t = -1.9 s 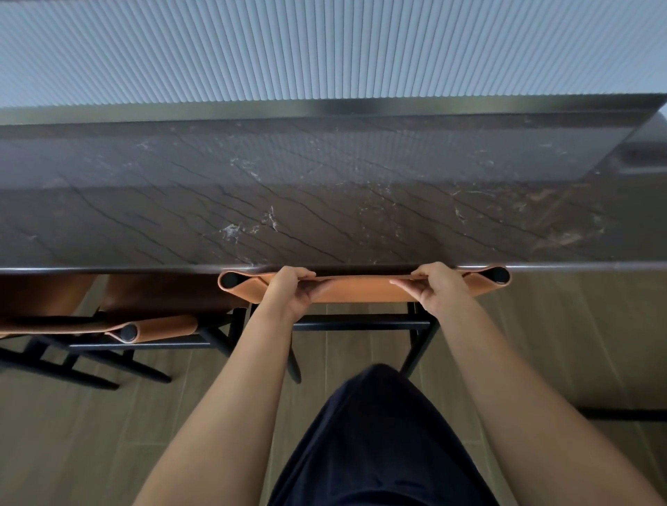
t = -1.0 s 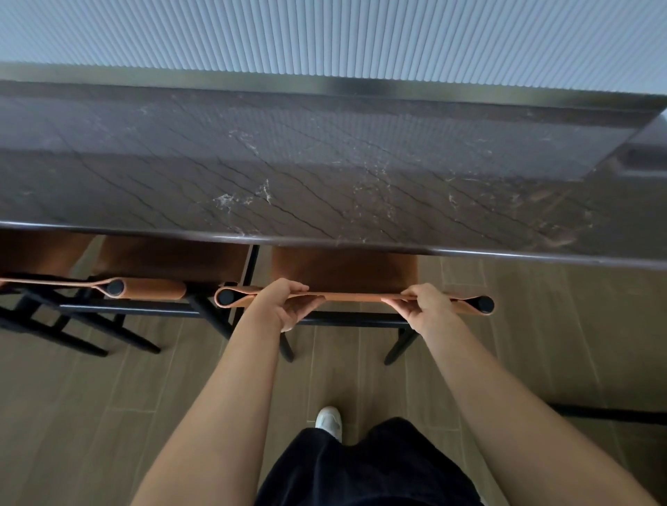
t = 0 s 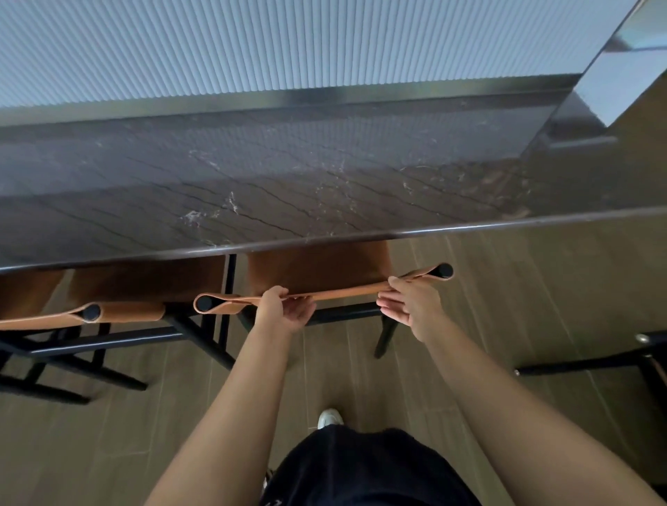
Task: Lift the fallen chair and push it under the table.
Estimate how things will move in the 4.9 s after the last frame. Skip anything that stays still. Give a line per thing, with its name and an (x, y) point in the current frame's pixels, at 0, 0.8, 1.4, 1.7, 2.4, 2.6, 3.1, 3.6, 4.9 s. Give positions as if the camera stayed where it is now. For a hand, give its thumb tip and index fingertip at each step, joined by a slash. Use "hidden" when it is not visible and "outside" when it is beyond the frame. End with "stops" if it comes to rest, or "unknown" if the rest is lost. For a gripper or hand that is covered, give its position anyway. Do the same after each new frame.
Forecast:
tan leather chair with black frame: (333, 291) (398, 267) stops
left hand: (292, 292)/(297, 294) (519, 351)/(529, 342) outside outside outside outside outside outside outside
right hand: (387, 282)/(385, 286) (635, 390)/(608, 381) outside outside outside unknown

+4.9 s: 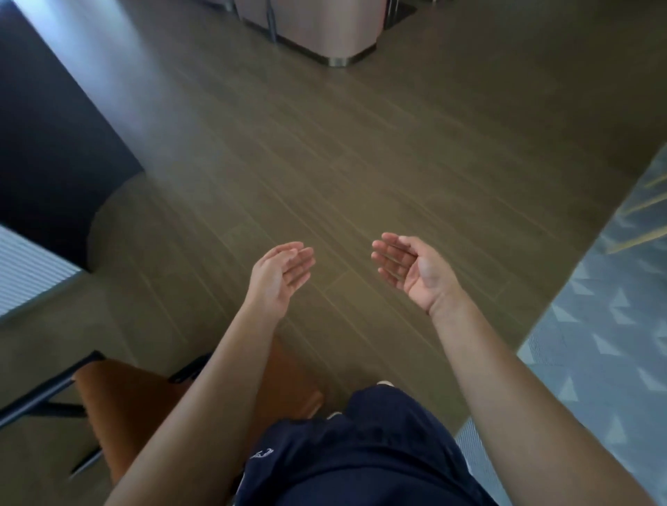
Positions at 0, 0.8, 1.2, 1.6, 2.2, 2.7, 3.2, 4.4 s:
left hand: (294, 254)/(303, 246) (233, 269)/(226, 257) (184, 300)/(174, 289) (170, 305)/(157, 298) (233, 311)/(222, 310) (242, 340)/(241, 335) (247, 363)/(242, 364) (276, 362)/(267, 365)
right hand: (396, 241)/(383, 238) (291, 180)/(281, 189) (222, 208)/(212, 220) (184, 228)/(177, 242) (219, 267)/(220, 279) (240, 317)/(242, 325) (251, 343)/(253, 351) (265, 346)/(265, 354)

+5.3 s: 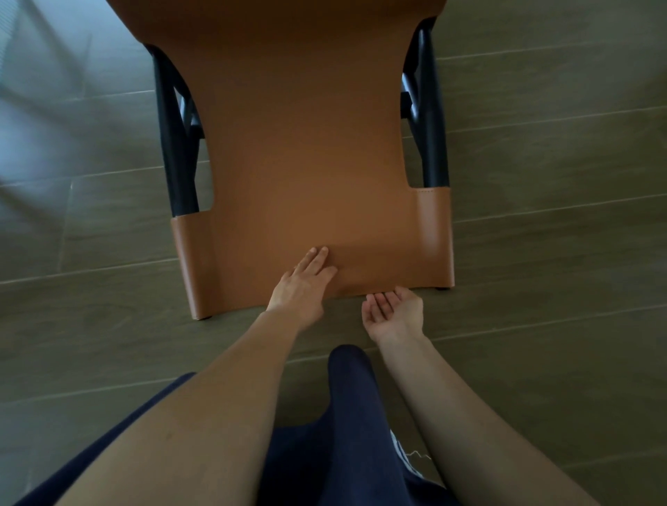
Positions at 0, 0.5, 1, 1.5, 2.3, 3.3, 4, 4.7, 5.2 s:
tan leather chair with black frame: (302, 130) (302, 130) (302, 130) (307, 120) outside outside outside outside outside
left hand: (310, 293)/(335, 258) (304, 301)/(333, 259) (285, 301)/(314, 257) (243, 341)/(277, 260) unknown
right hand: (391, 289)/(377, 290) (379, 283)/(373, 279) (369, 297)/(369, 282) (378, 292)/(375, 285) unknown

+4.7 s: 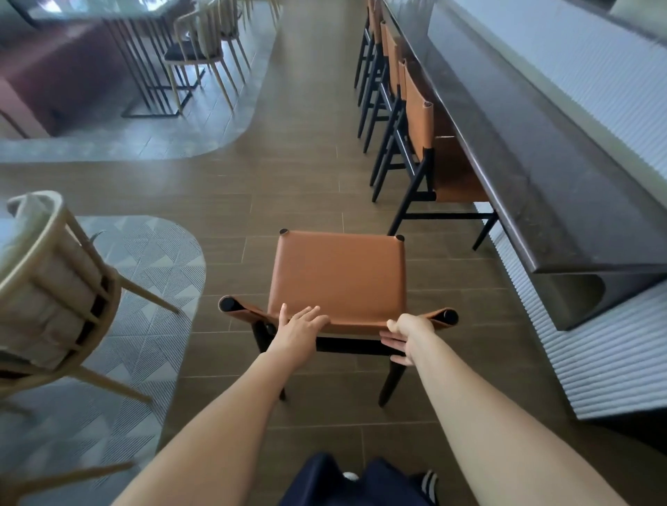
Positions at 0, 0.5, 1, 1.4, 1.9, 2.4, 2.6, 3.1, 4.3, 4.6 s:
tan leather chair with black frame: (338, 311) (340, 310) (337, 308) (331, 278) (328, 240) (340, 208) (340, 198) (336, 188) (486, 184) (482, 177)
left hand: (303, 329)/(327, 314) (269, 299)/(280, 308) (291, 296)/(289, 304) (294, 269)/(289, 273) (295, 212)/(297, 214) (302, 172)/(304, 171) (304, 157)/(306, 157) (304, 145)/(309, 147) (473, 143)/(480, 133) (475, 149)/(479, 144)
right hand: (394, 331)/(386, 326) (388, 329)/(385, 326) (386, 310)/(385, 311) (384, 283)/(382, 284) (379, 215)/(382, 221) (381, 181)/(385, 188) (379, 168)/(385, 174) (380, 157)/(392, 162) (539, 192)/(548, 202) (529, 200)/(529, 208)

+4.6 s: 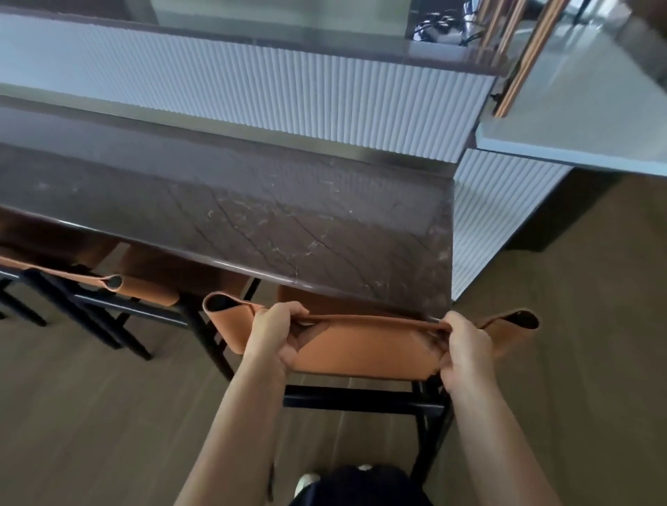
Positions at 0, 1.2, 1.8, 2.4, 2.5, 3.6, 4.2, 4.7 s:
tan leather chair with black frame: (365, 344) (334, 353) (299, 324) (299, 327) (298, 329) (294, 335) (289, 333) (280, 325)
left hand: (306, 317)/(301, 307) (260, 356)/(270, 349) (228, 310)/(233, 301) (234, 308)/(239, 300) (234, 308)/(238, 301) (214, 311)/(210, 302) (207, 306)/(203, 299) (204, 298)/(203, 289)
right hand: (436, 321)/(435, 321) (381, 362)/(398, 353) (316, 327)/(330, 322) (324, 320)/(339, 323) (324, 320)/(340, 323) (321, 324)/(336, 326) (311, 322)/(326, 322) (306, 315)/(327, 316)

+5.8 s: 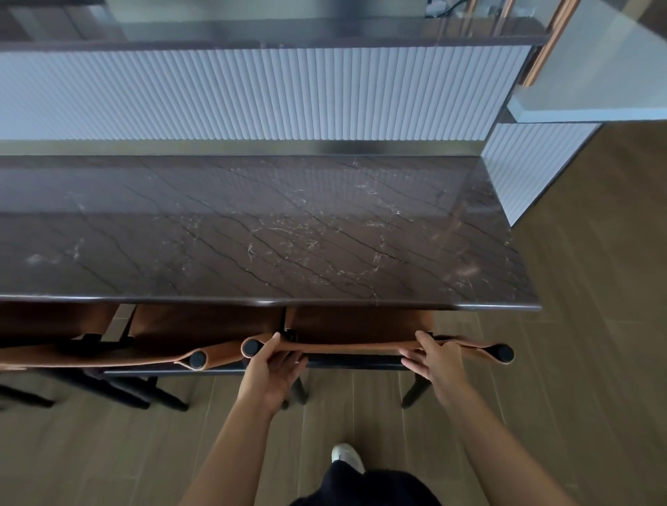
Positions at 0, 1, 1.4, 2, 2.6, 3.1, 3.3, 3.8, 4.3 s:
tan leather chair with black frame: (172, 349) (172, 349) (162, 346) (168, 355) (125, 359) (110, 352) (95, 343) (91, 340) (69, 338)
left hand: (285, 339)/(291, 342) (33, 406)/(62, 400) (22, 362)/(37, 363) (36, 367)/(41, 356) (6, 370)/(0, 360) (4, 358)/outside outside outside/(5, 331) (2, 336)/(1, 325)
right hand: (416, 336)/(419, 339) (159, 391)/(171, 397) (137, 351)/(144, 358) (152, 357)/(156, 348) (120, 357)/(130, 343) (115, 352)/(132, 337) (102, 346)/(119, 332) (107, 339)/(123, 328) (107, 332)/(112, 331)

